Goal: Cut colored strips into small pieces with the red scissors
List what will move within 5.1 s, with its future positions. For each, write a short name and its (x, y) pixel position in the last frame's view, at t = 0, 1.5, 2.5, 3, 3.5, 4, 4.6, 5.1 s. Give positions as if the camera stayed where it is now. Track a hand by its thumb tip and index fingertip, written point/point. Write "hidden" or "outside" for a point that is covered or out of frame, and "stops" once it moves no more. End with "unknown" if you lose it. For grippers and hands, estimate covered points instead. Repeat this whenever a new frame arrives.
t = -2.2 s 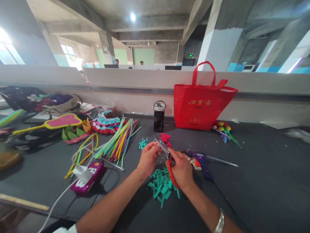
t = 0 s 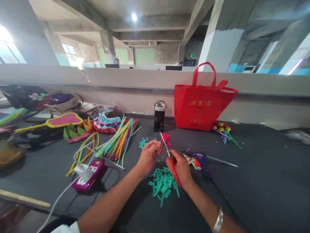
red-handled scissors: (170, 159) (186, 152) (170, 159) (170, 159) (170, 159) (170, 158) (178, 156) (180, 155)
small teal strip piece: (160, 142) hidden (161, 141) (163, 143) (163, 144) (164, 144) (170, 149) (170, 155)
left hand: (160, 145)/(159, 147) (175, 158)/(176, 157) (164, 144)/(162, 146) (165, 146)/(164, 146) (165, 146)/(164, 147) (165, 146)/(164, 147) (168, 154)/(168, 153) (168, 151)/(169, 153)
right hand: (169, 159)/(166, 156) (181, 149)/(181, 144) (171, 159)/(168, 149) (172, 159)/(169, 149) (171, 159)/(169, 149) (171, 158)/(168, 151) (173, 154)/(173, 145) (175, 153)/(174, 146)

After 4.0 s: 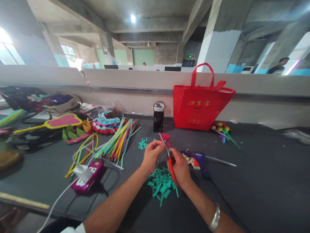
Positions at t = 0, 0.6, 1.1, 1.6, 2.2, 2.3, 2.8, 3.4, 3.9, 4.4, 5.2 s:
red-handled scissors: (170, 159) (177, 156) (179, 155) (180, 154) (170, 160) (170, 160) (170, 160) (182, 154) (182, 154) (181, 154) (170, 160)
small teal strip piece: (163, 144) (169, 150) (169, 155) (171, 153) (164, 145) (164, 145) (165, 145) (169, 149) (171, 154) (171, 153) (163, 145)
left hand: (165, 146)/(164, 147) (168, 154)/(168, 154) (168, 151)/(168, 153) (169, 156)/(171, 157) (166, 146)/(164, 148) (166, 146)/(165, 149) (166, 145)/(166, 148) (169, 152)/(169, 152) (168, 152)/(169, 153) (171, 156)/(171, 157) (165, 146)/(164, 151)
right hand: (171, 159)/(167, 151) (172, 154)/(173, 146) (175, 153)/(174, 146) (176, 152)/(175, 145) (169, 158)/(168, 150) (170, 159)/(168, 151) (170, 159)/(166, 154) (176, 152)/(177, 144) (176, 151)/(176, 145) (175, 152)/(175, 145) (169, 160)/(166, 152)

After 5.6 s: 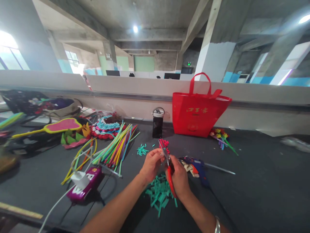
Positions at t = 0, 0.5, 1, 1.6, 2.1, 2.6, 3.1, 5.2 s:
red-handled scissors: (169, 166) (169, 167) (169, 167) (171, 167) (176, 160) (177, 158) (179, 157) hidden
small teal strip piece: (163, 151) (163, 152) (163, 152) (167, 153) (157, 147) (146, 145) hidden hidden
left hand: (164, 153)/(162, 158) (164, 154)/(163, 157) (165, 155)/(164, 157) (167, 157)/(166, 158) (157, 150)/(157, 151) (144, 148)/(145, 147) (152, 156)/(154, 154) (162, 154)/(166, 158)
right hand: (169, 167)/(166, 159) (169, 167)/(165, 159) (169, 168)/(165, 160) (169, 166)/(166, 159) (174, 159)/(174, 154) (176, 158)/(175, 154) (177, 158)/(176, 153) unknown

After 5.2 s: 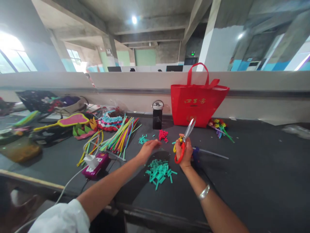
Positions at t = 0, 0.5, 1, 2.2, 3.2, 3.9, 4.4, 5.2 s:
red-handled scissors: hidden (182, 141) (182, 142) hidden hidden (176, 144) (173, 147) (163, 153)
small teal strip piece: hidden hidden hidden hidden hidden (166, 146) (163, 144) (156, 138)
left hand: (158, 141)/(163, 145) (168, 144)/(170, 144) (163, 147)/(167, 145) (168, 149)/(170, 146) (164, 156)/(163, 156) (162, 144)/(164, 145) (162, 148)/(162, 148) (157, 142)/(157, 142)

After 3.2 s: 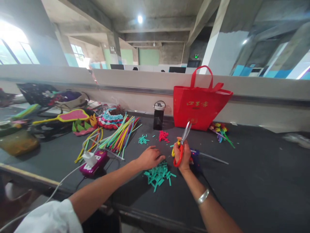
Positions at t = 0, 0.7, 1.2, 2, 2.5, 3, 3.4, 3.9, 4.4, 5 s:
red-handled scissors: hidden (176, 146) (174, 149) (163, 155) (163, 155) (169, 150) (173, 150) (176, 148) (174, 149) (162, 155)
small teal strip piece: hidden (166, 147) (164, 145) (157, 138) (158, 139) (158, 140) (163, 150) (166, 150) (164, 150) (156, 138)
left hand: (164, 157)/(163, 157) (163, 145)/(165, 146) (163, 149)/(162, 149) (158, 143)/(158, 143) (158, 143)/(158, 143) (158, 145)/(158, 145) (161, 153)/(162, 153) (163, 156)/(163, 155) (164, 151)/(163, 152) (157, 141)/(156, 143)

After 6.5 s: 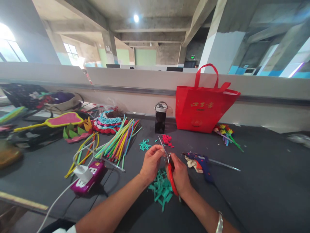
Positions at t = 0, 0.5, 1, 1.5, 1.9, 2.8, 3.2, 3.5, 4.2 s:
red-handled scissors: (169, 164) (169, 163) (169, 164) (176, 160) (180, 158) (186, 155) (170, 164) stops
small teal strip piece: (163, 148) (163, 148) (163, 149) (164, 149) (170, 156) (168, 151) (164, 148) stops
left hand: (164, 150)/(164, 151) (165, 151)/(164, 152) (164, 150)/(164, 152) (165, 152)/(164, 155) (170, 160)/(170, 162) (168, 156)/(168, 157) (163, 150)/(163, 152) stops
right hand: (169, 164)/(166, 160) (170, 163)/(167, 162) (170, 165)/(167, 160) (172, 159)/(171, 153) (173, 157)/(174, 149) (178, 153)/(179, 148) (169, 163)/(167, 156) stops

